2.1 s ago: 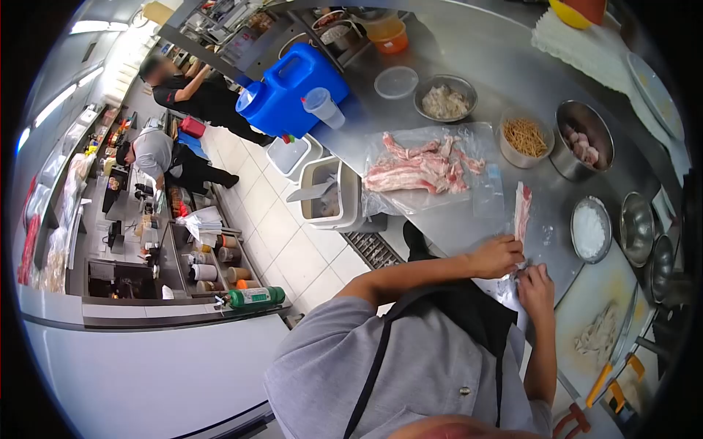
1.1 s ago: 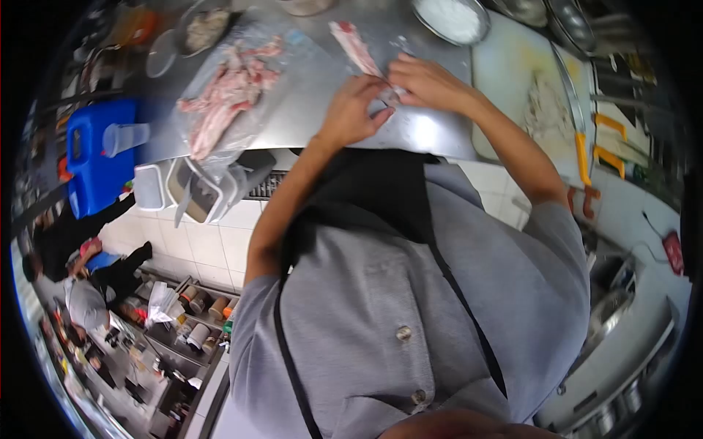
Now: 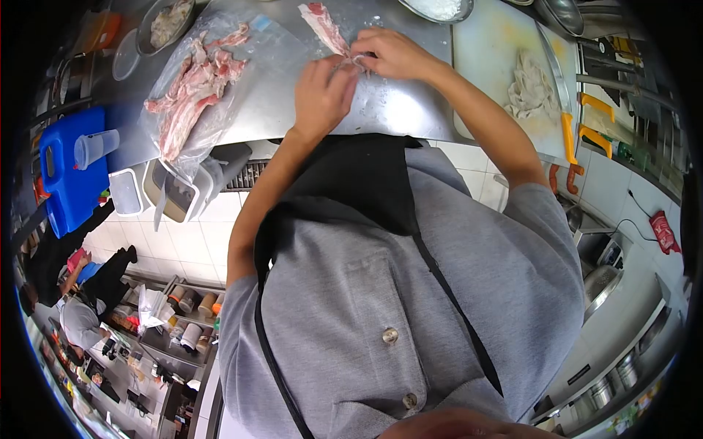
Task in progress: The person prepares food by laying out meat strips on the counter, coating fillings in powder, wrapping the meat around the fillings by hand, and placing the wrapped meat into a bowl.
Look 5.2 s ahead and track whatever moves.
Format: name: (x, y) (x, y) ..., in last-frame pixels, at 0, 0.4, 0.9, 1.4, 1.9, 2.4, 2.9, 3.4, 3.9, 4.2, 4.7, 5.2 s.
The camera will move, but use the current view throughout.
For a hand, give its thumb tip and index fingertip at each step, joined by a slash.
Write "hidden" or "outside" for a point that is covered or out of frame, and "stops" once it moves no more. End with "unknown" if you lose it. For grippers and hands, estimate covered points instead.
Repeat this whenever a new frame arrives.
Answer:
raw pork belly strip: (332, 33) (333, 38) (334, 36) (330, 33) (331, 31) (324, 25) (317, 18) (314, 9) (310, 6) (309, 1) (283, 23) (248, 19)
left hand: (349, 74)/(346, 59) (348, 72)/(344, 57) (344, 66)/(342, 48) (331, 47)/(325, 41) (335, 53)/(331, 35) (318, 29)/(312, 24) (318, 26)/(315, 7) (302, 13)/outside (309, 15)/outside (308, 12)/outside (279, 15)/(289, 22) (234, 20)/(254, 12)
right hand: (362, 60)/(355, 56) (365, 66)/(348, 54) (357, 56)/(343, 43) (344, 43)/(331, 31) (343, 45)/(327, 31) (339, 33)/(324, 22) (319, 23)/(314, 17) (319, 13)/(310, 1) outside outside outside outside

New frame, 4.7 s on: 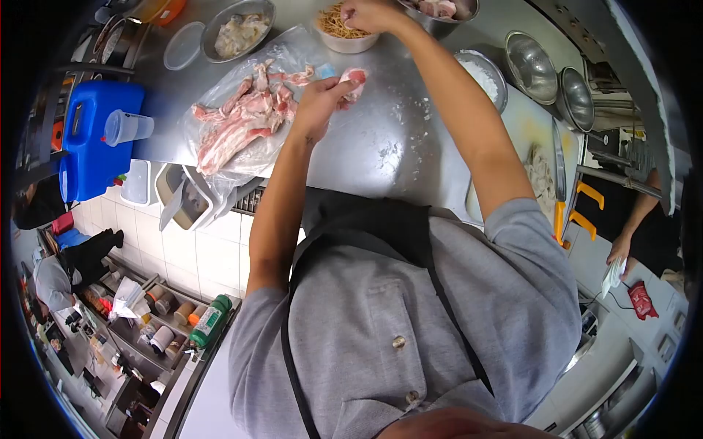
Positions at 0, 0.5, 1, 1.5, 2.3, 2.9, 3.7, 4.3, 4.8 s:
raw pork belly strip: (351, 85) (328, 72) (331, 64) (329, 66) (336, 59) (341, 58) outside outside outside
left hand: (355, 80)/(358, 87) (320, 73)/(337, 71) (325, 69)/(340, 68) (323, 71)/(337, 69) (332, 69)/(343, 65) (336, 67)/(348, 62) outside (228, 112)/(226, 99) (208, 169)/(196, 167)
right hand: (341, 21)/(344, 19) outside (363, 10)/(362, 7) outside (346, 45)/(344, 44) (350, 60)/(346, 54) (460, 52)/(463, 39) (442, 64)/(440, 56) (244, 124)/(239, 121)

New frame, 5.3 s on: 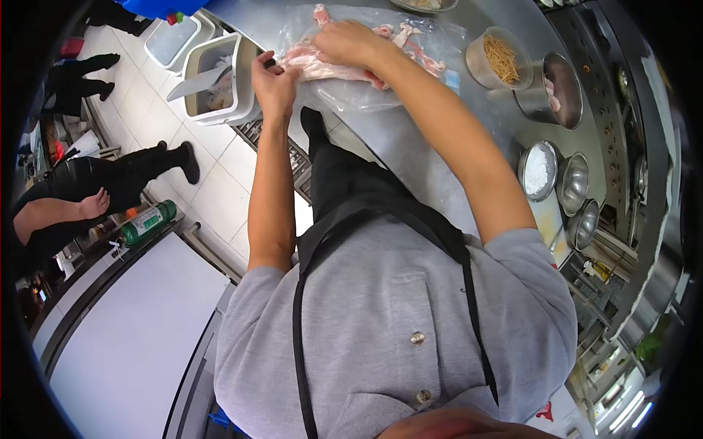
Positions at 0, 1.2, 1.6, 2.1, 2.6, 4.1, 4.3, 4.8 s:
raw pork belly strip: hidden hidden (340, 58) (341, 55) (398, 28) (399, 41) (396, 39) (393, 39)
left hand: (297, 71)/(273, 56) (306, 66)/(288, 48) (307, 66)/(289, 51) (318, 61)/(303, 50) (327, 61)/(307, 55) (388, 6)/(399, 8) outside/(398, 4) outside
right hand: (325, 54)/(325, 49) (313, 58)/(322, 49) (322, 48)/(331, 43) (330, 44)/(337, 40) (413, 16)/(411, 7) (438, 60)/(434, 41) (413, 77)/(415, 52) (424, 75)/(421, 62)

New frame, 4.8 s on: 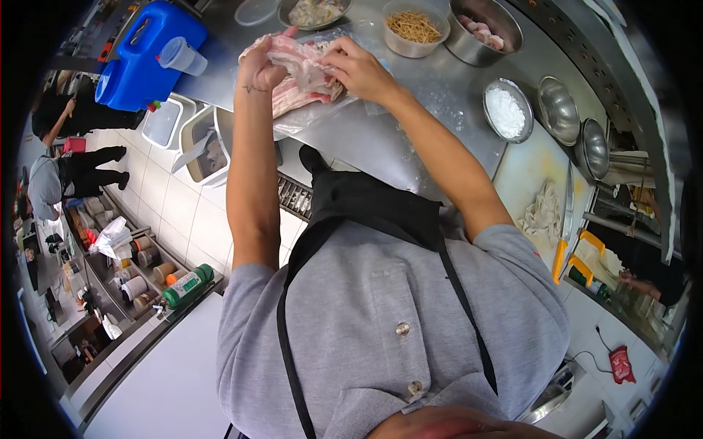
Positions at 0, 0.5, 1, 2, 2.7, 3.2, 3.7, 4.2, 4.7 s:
raw pork belly strip: (297, 58) (294, 52) (310, 50) (276, 49) (251, 57) (303, 49) (343, 47) (327, 53) (293, 63)
left hand: (264, 38)/(283, 33) (279, 33)/(286, 33) (327, 54)/(324, 39) (298, 45)/(284, 42) (245, 49)/(232, 43) (282, 33)/(309, 26) (331, 38)/(342, 36) (311, 37)/(315, 40) (272, 52)/(281, 53)
right hand: (331, 73)/(322, 64) (338, 60)/(333, 50) (343, 53)/(335, 48) (307, 61)/(304, 51) (346, 50)/(343, 43) (317, 17)/(310, 9) (349, 27)/(334, 9) (342, 38)/(340, 29) (350, 49)/(348, 42)

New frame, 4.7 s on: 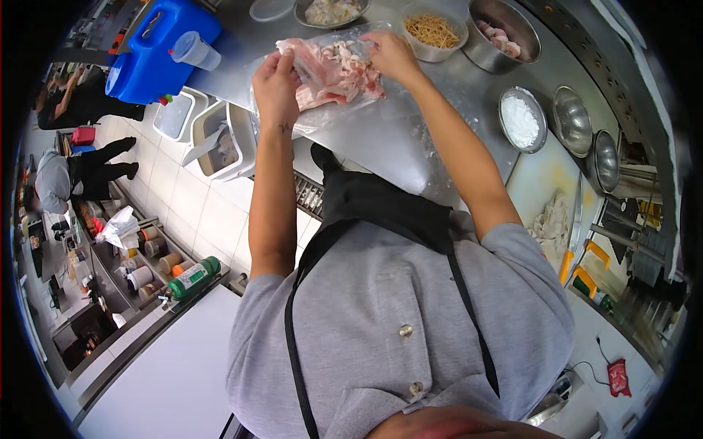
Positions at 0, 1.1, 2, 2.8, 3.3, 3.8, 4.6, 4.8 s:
raw pork belly strip: (310, 64) (339, 64) (348, 66) (390, 30) (459, 33) (450, 84) (462, 100) (435, 122)
left hand: (289, 51)/(297, 53) (327, 64)/(322, 54) (341, 66)/(333, 52) (298, 64)/(300, 67) (302, 77)/(279, 80) (444, 68)/(440, 58) (428, 74)/(439, 69) (406, 89)/(423, 85)
right hand: (367, 50)/(366, 43) (349, 61)/(352, 64) (351, 58)/(355, 65) (408, 21)/(395, 23) (483, 18)/(476, 13) (455, 73)/(446, 65) (479, 144)/(478, 131) (452, 171)/(446, 164)

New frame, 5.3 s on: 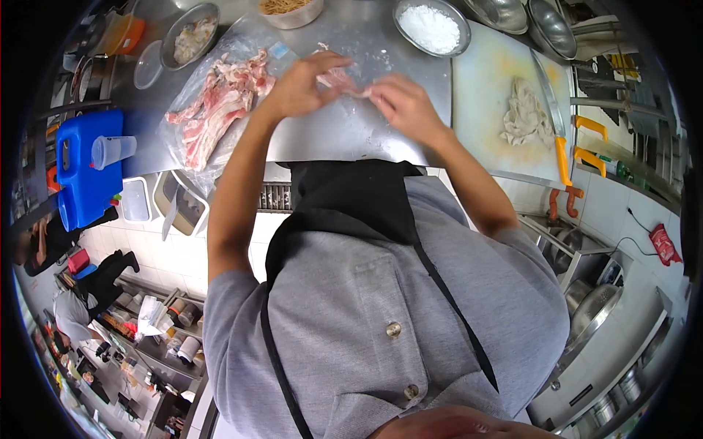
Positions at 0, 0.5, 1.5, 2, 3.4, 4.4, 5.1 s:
raw pork belly strip: (339, 79) (356, 54) (350, 78) (328, 72) (358, 94) (347, 83) (342, 81)
left hand: (338, 83)/(347, 60) (334, 13)/(341, 11) (322, 45)/(330, 35) (306, 64)/(316, 55) (347, 85)/(357, 80) (347, 111)/(355, 81) (319, 74)/(317, 53)
right hand: (375, 99)/(370, 92) (371, 81)/(357, 66) (342, 52)/(337, 43) (344, 76)/(335, 66) (370, 100)/(374, 92) (382, 117)/(368, 103) (384, 124)/(376, 118)

